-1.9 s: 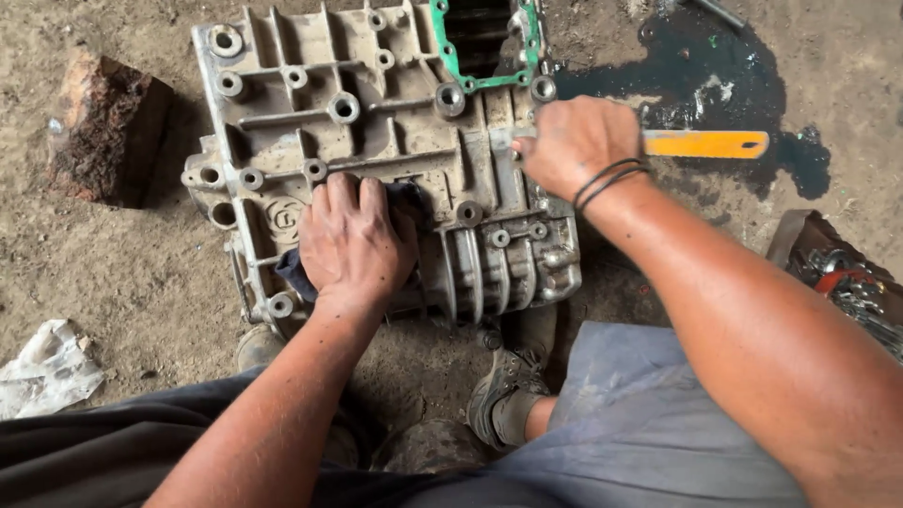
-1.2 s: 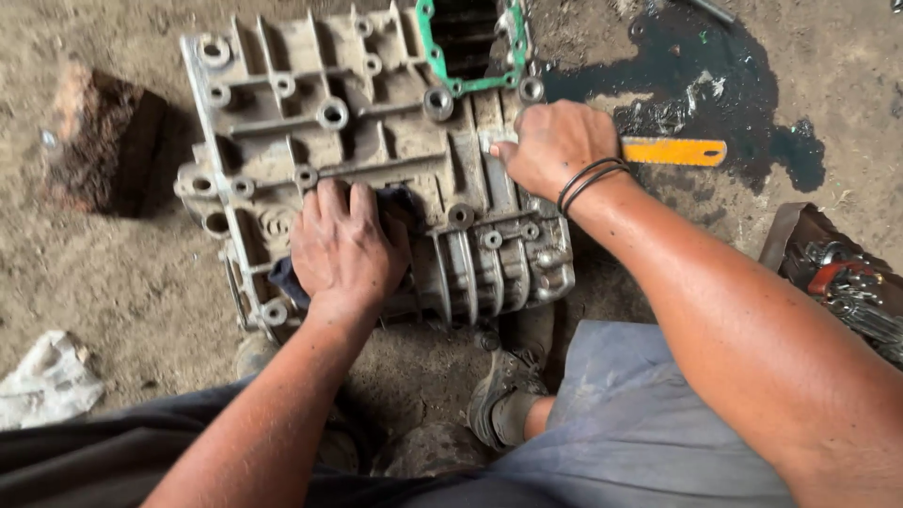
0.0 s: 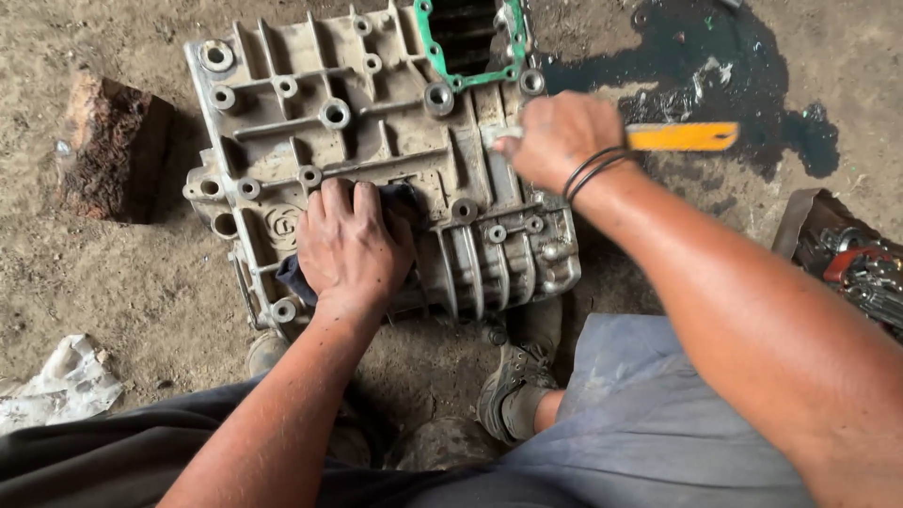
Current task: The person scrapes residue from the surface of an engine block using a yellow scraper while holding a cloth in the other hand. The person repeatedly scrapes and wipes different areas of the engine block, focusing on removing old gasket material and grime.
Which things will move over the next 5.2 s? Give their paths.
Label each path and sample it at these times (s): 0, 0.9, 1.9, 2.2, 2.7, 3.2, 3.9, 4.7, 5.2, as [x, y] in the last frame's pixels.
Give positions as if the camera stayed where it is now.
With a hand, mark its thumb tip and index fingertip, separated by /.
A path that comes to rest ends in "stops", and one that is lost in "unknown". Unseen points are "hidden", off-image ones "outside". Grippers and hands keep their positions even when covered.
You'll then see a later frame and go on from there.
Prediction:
yellow metal scraper blade: [614, 137] [613, 134] [628, 129] [632, 131] [628, 117] [634, 121] [625, 102] [631, 83] [607, 115]
left hand: [392, 220]/[363, 196] [392, 219]/[361, 195] [391, 218]/[365, 200] [392, 217]/[365, 200] [393, 220]/[364, 197] [391, 223]/[370, 204] [392, 220]/[369, 210] [388, 220]/[362, 204] [369, 223]/[361, 192]
right hand: [497, 142]/[551, 159] [490, 144]/[536, 150] [505, 134]/[552, 142] [508, 133]/[554, 139] [501, 135]/[545, 128] [516, 133]/[544, 122] [505, 130]/[542, 116] [505, 122]/[556, 109] [493, 127]/[531, 122]

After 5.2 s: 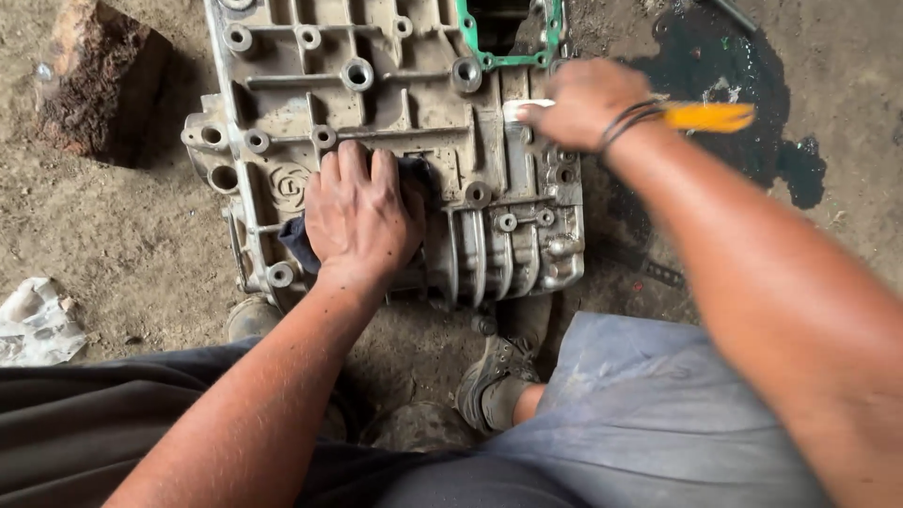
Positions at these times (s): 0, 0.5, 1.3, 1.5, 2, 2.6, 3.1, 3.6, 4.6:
yellow metal scraper blade: [631, 114] [658, 107] [626, 123] [618, 180] [461, 212] [385, 159] [375, 140] [382, 138] [420, 180]
left hand: [382, 196]/[377, 164] [384, 197]/[376, 166] [404, 185]/[380, 160] [406, 182]/[375, 161] [504, 173]/[487, 152] [425, 140]/[412, 154] [418, 118]/[411, 134] [432, 119]/[422, 138] [439, 143]/[431, 146]
right hand: [515, 114]/[552, 114] [530, 116]/[576, 110] [585, 104]/[596, 99] [627, 117]/[620, 121] [497, 139]/[490, 157] [537, 114]/[547, 116] [542, 112]/[545, 125] [544, 116]/[543, 137] [537, 118]/[540, 131]

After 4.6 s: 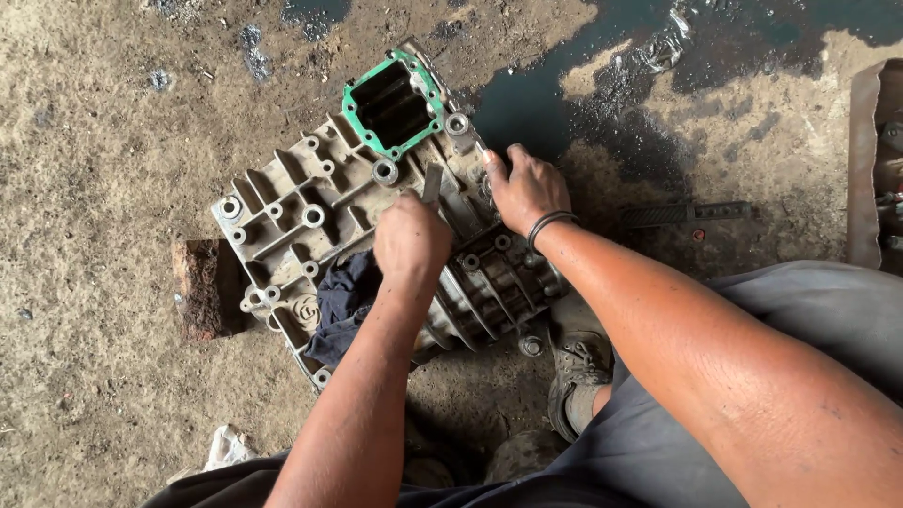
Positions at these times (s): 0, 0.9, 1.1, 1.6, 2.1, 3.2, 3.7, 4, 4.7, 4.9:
yellow metal scraper blade: [419, 247] [454, 271] [460, 293] [446, 266] [437, 228] [459, 185] [536, 233] [548, 228] [503, 204] [502, 200]
left hand: [419, 214]/[418, 216] [446, 221]/[441, 224] [454, 234]/[451, 242] [443, 210]/[445, 221] [426, 188]/[439, 195] [467, 207]/[466, 189] [368, 212]/[370, 206] [397, 227]/[358, 193] [410, 228]/[385, 190] [407, 227]/[387, 190]
right hand: [492, 151]/[512, 153] [487, 155]/[508, 155] [488, 152]/[507, 156] [486, 151]/[507, 151] [487, 154]/[506, 158] [441, 189]/[434, 163] [496, 226]/[483, 196] [507, 223]/[487, 197] [463, 182]/[457, 168] [463, 181]/[458, 166]

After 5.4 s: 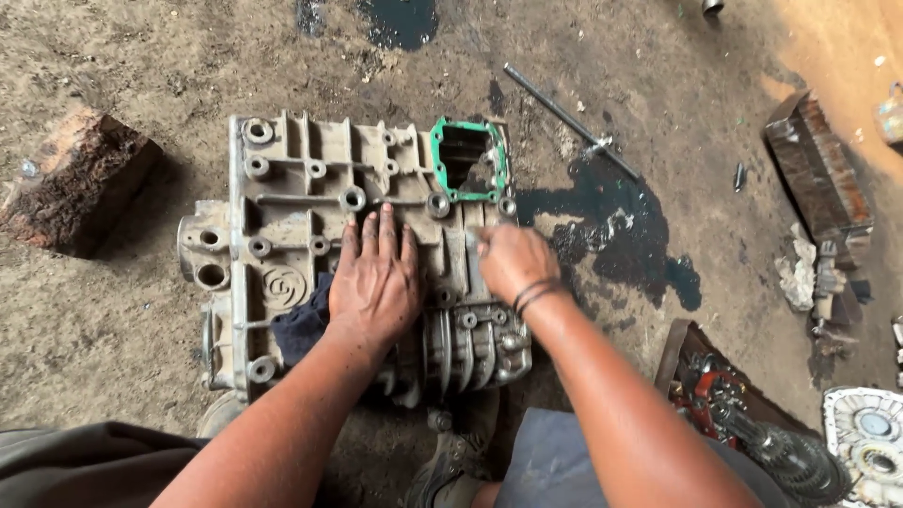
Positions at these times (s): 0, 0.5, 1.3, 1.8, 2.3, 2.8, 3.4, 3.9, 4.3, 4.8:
yellow metal scraper blade: [508, 279] [507, 273] [506, 290] [503, 299] [507, 293] [514, 301] [513, 296] [511, 302] [522, 303] [509, 305]
right hand: [489, 241]/[476, 232] [486, 243]/[476, 225] [483, 250]/[478, 231] [479, 242]/[474, 221] [484, 246]/[478, 225] [483, 254]/[479, 233] [480, 247]/[478, 230] [489, 244]/[488, 231] [497, 247]/[491, 244] [489, 250]/[484, 242]

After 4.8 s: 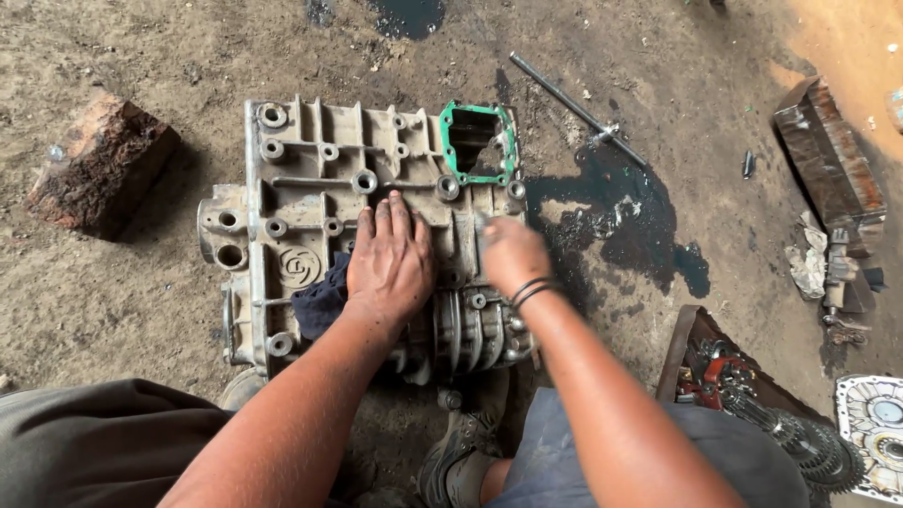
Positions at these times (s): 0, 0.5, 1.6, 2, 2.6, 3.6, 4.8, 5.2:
yellow metal scraper blade: [514, 289] [522, 290] [514, 292] [514, 292] [520, 292] [538, 281] [564, 229] [572, 226]
right hand: [494, 236]/[489, 228] [500, 235]/[500, 242] [492, 226]/[494, 241] [489, 220]/[489, 234] [492, 228]/[493, 230] [494, 225]/[505, 234] [497, 203]/[506, 214] [495, 204]/[513, 214]

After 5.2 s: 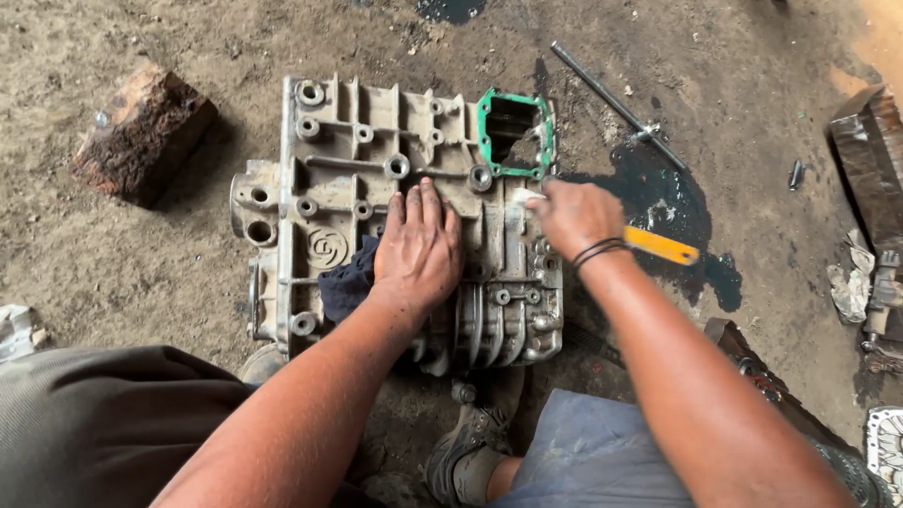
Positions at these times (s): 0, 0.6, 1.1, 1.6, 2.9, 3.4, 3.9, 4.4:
yellow metal scraper blade: [607, 227] [608, 236] [595, 254] [588, 251] [606, 242] [581, 255] [560, 230] [546, 231]

